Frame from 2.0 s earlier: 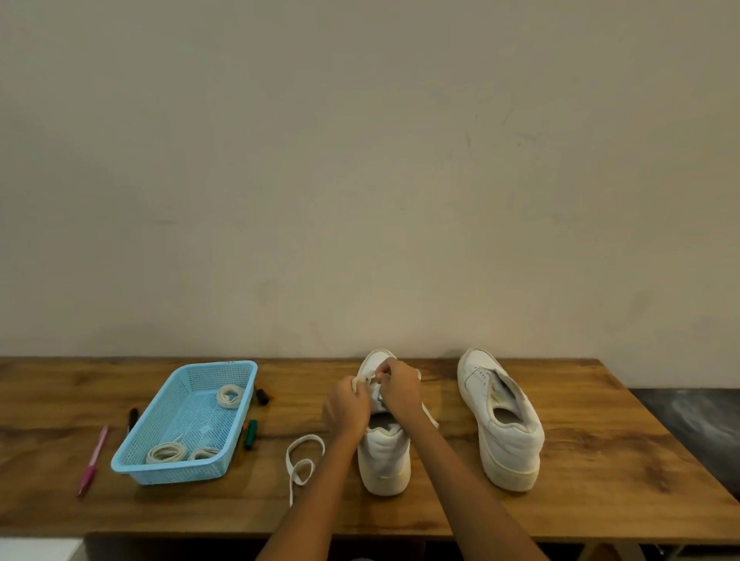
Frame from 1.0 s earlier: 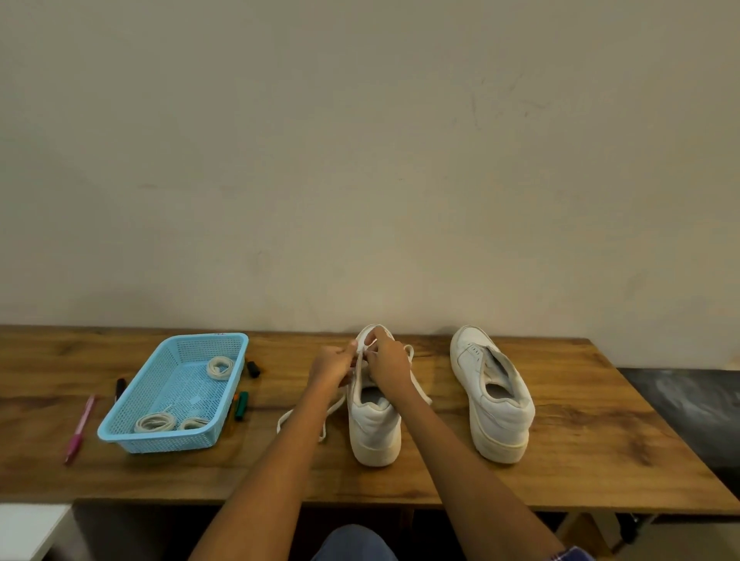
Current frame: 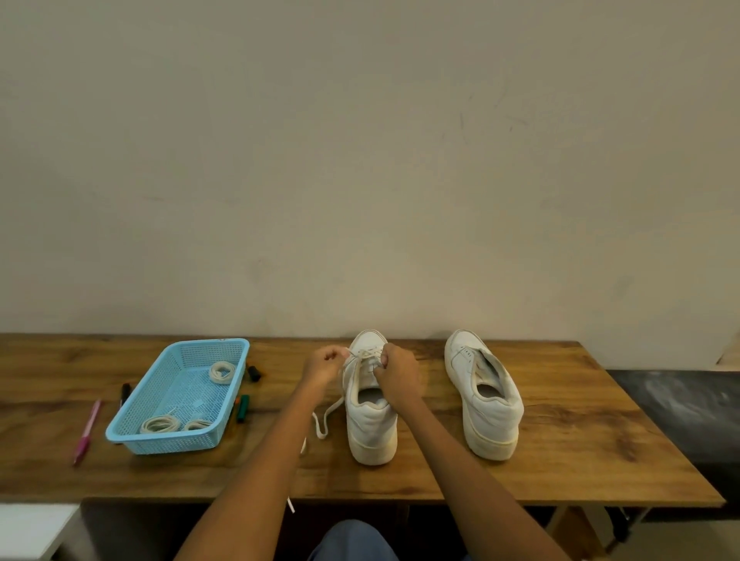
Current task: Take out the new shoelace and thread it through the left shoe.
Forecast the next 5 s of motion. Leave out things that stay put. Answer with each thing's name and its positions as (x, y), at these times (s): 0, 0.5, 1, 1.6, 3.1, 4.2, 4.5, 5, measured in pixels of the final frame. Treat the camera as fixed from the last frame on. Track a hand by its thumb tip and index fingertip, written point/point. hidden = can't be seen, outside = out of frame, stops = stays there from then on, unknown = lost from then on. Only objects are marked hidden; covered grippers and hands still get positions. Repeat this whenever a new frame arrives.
white shoelace: (333, 405) (333, 405) (333, 406) (340, 383) (330, 421) (319, 398) (332, 353) (329, 406)
left hand: (347, 352)/(351, 358) (351, 359)/(349, 373) (353, 365)/(350, 366) (302, 319)/(309, 330) (350, 361)/(352, 364) (333, 296)/(336, 298) (276, 328)/(274, 322) (362, 298)/(370, 326)
right hand: (382, 364)/(384, 365) (384, 364)/(386, 367) (382, 365)/(386, 367) (385, 366)/(388, 368) (382, 364)/(382, 368) (308, 357)/(326, 320) (346, 317)/(347, 305) (363, 326)/(363, 327)

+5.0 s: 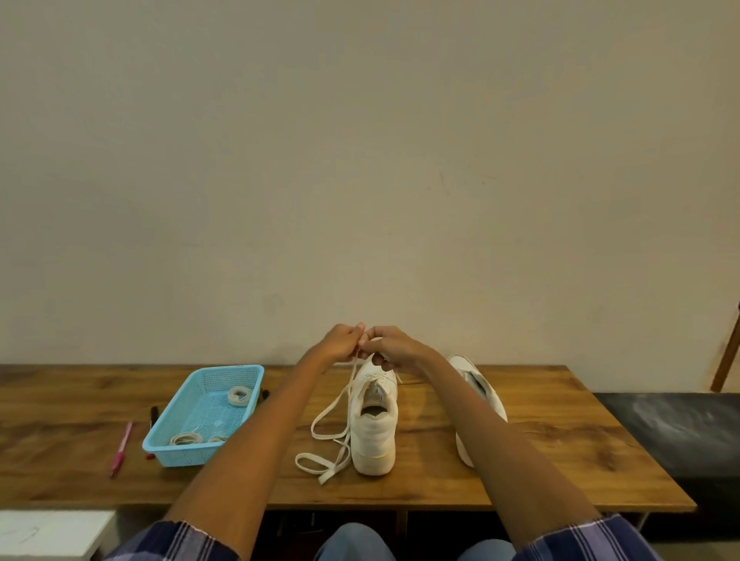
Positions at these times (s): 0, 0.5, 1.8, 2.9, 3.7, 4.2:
white shoelace: (335, 416) (332, 424) (322, 429) (325, 426) (325, 416) (414, 416)
left hand: (362, 323)/(369, 347) (357, 352)/(364, 365) (368, 380)/(378, 378) (369, 372)/(377, 371) (351, 361)/(357, 359) (349, 365)/(355, 360)
right hand: (363, 347)/(363, 347) (371, 369)/(366, 370) (391, 378)/(385, 385) (389, 367)/(388, 383) (389, 373)/(407, 382) (404, 351)/(405, 350)

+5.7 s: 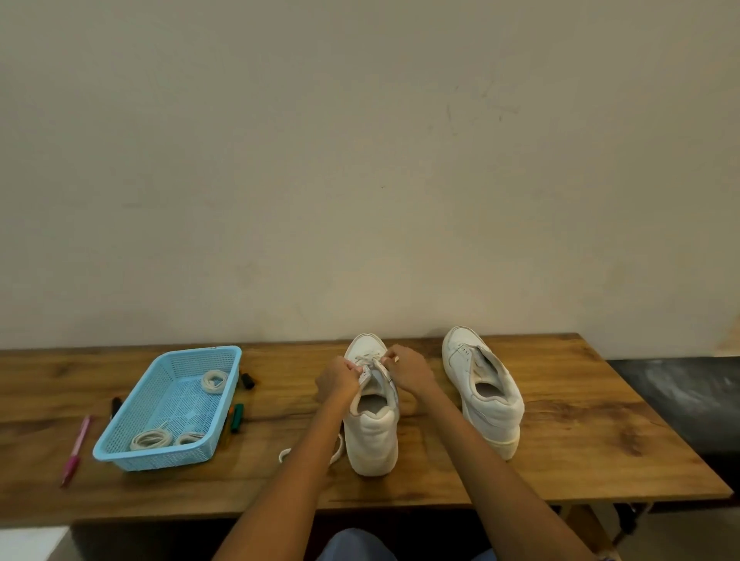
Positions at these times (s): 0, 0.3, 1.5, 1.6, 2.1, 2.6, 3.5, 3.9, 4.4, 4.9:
white shoelace: (372, 363) (371, 363) (364, 364) (363, 365) (356, 365) (356, 366) (346, 367) (329, 447) stops
left hand: (357, 365)/(355, 372) (337, 366)/(337, 373) (344, 369)/(353, 384) (343, 371)/(352, 387) (342, 367)/(352, 382) (340, 367)/(351, 383) (317, 366)/(334, 366) (344, 370)/(349, 381) (346, 374)/(348, 384) (346, 364)/(338, 375)
right hand: (385, 356)/(385, 358) (389, 361)/(389, 371) (375, 360)/(363, 358) (374, 365)/(365, 365) (373, 360)/(368, 360) (369, 360)/(363, 358) (376, 367)/(379, 360) (378, 372)/(384, 367) stops

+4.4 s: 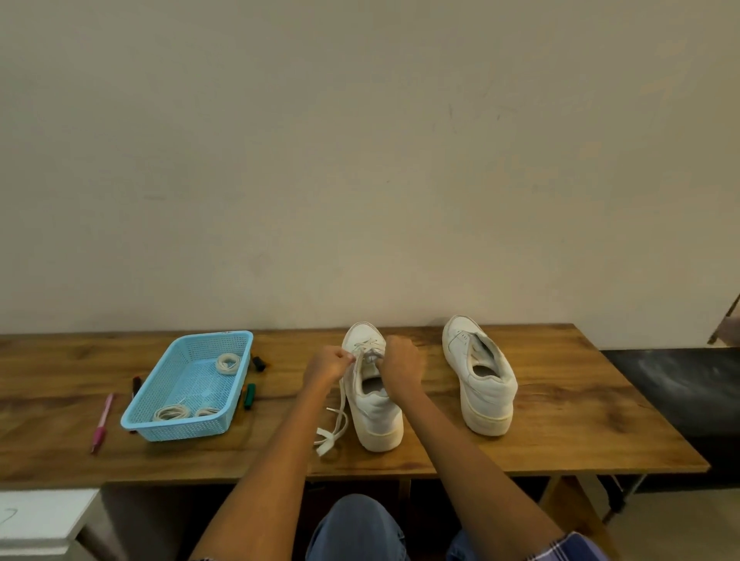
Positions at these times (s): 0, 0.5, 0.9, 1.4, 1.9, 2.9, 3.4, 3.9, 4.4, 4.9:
white shoelace: (338, 421) (334, 421) (336, 419) (337, 422) (328, 419) (326, 388) (330, 387) (324, 391) (327, 392) (310, 410)
left hand: (352, 356)/(354, 366) (353, 346)/(345, 357) (314, 355)/(324, 359) (341, 357)/(334, 370) (349, 343)/(343, 336) (307, 310)/(314, 298) (342, 321)/(346, 332) (355, 323)/(343, 346) (366, 338)/(369, 342) (365, 340)/(371, 344)
right hand: (386, 352)/(388, 349) (386, 352)/(390, 349) (384, 352)/(389, 349) (391, 353)/(389, 351) (390, 354)/(389, 352) (343, 313)/(342, 320) (373, 325)/(373, 326) (397, 330)/(387, 334) (385, 336)/(387, 332) (387, 344)/(382, 357)

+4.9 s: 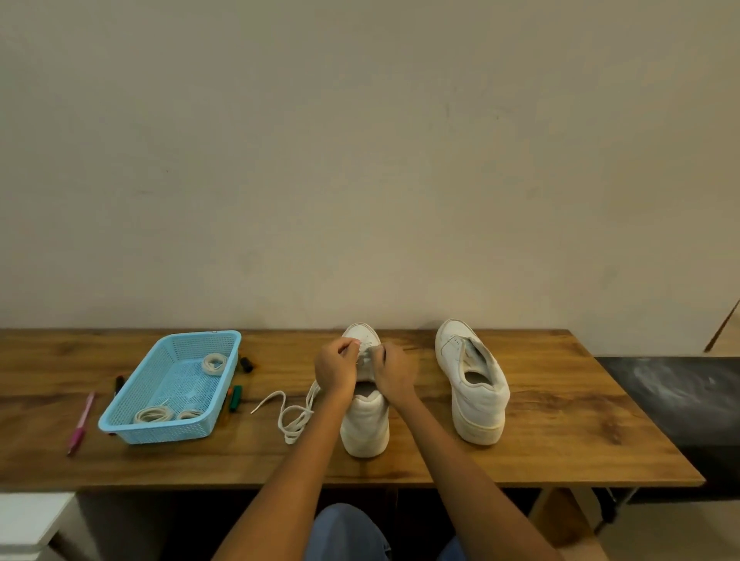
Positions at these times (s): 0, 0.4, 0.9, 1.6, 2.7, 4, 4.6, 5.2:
left hand: (354, 343)/(360, 347) (362, 348)/(364, 359) (364, 350)/(370, 358) (350, 351)/(355, 337) (347, 358)/(351, 343) (338, 351)/(342, 356) (351, 347)/(349, 340) (346, 353)/(354, 362)
right hand: (378, 347)/(372, 361) (383, 350)/(375, 360) (382, 349)/(372, 357) (427, 323)/(418, 322) (433, 313)/(426, 320) (384, 355)/(390, 364) (410, 354)/(407, 353) (375, 347)/(367, 348)

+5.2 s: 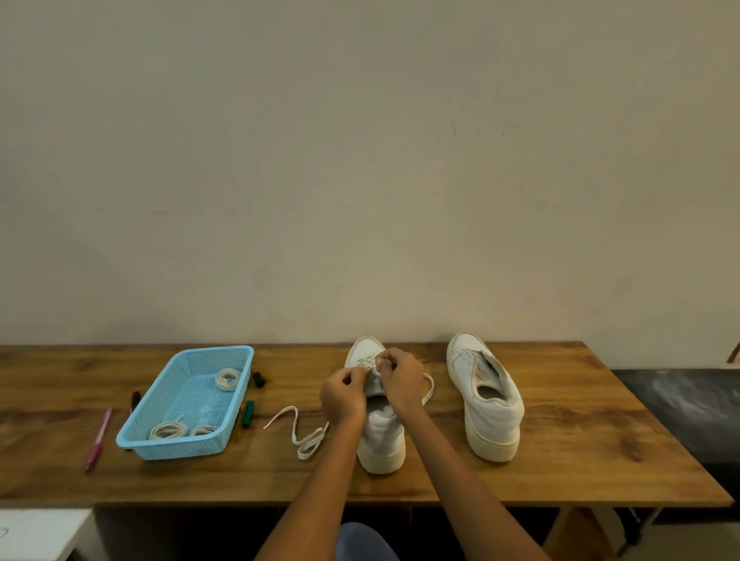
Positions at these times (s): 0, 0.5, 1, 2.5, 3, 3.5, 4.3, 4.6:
white shoelace: (309, 440) (308, 440) (307, 442) (327, 416) (332, 402) (332, 405) (349, 373) (294, 427)
left hand: (357, 368)/(365, 377) (355, 364)/(360, 376) (350, 357)/(362, 378) (361, 371)/(354, 387) (309, 336)/(318, 330) (336, 344)/(348, 352) (361, 370)/(354, 369) (358, 371)/(358, 373)
right hand: (386, 361)/(378, 362) (378, 362)/(371, 365) (372, 362)/(371, 363) (368, 364)/(381, 350) (369, 365)/(383, 350) (365, 369)/(385, 346) (378, 364)/(379, 367) (382, 361)/(373, 357)

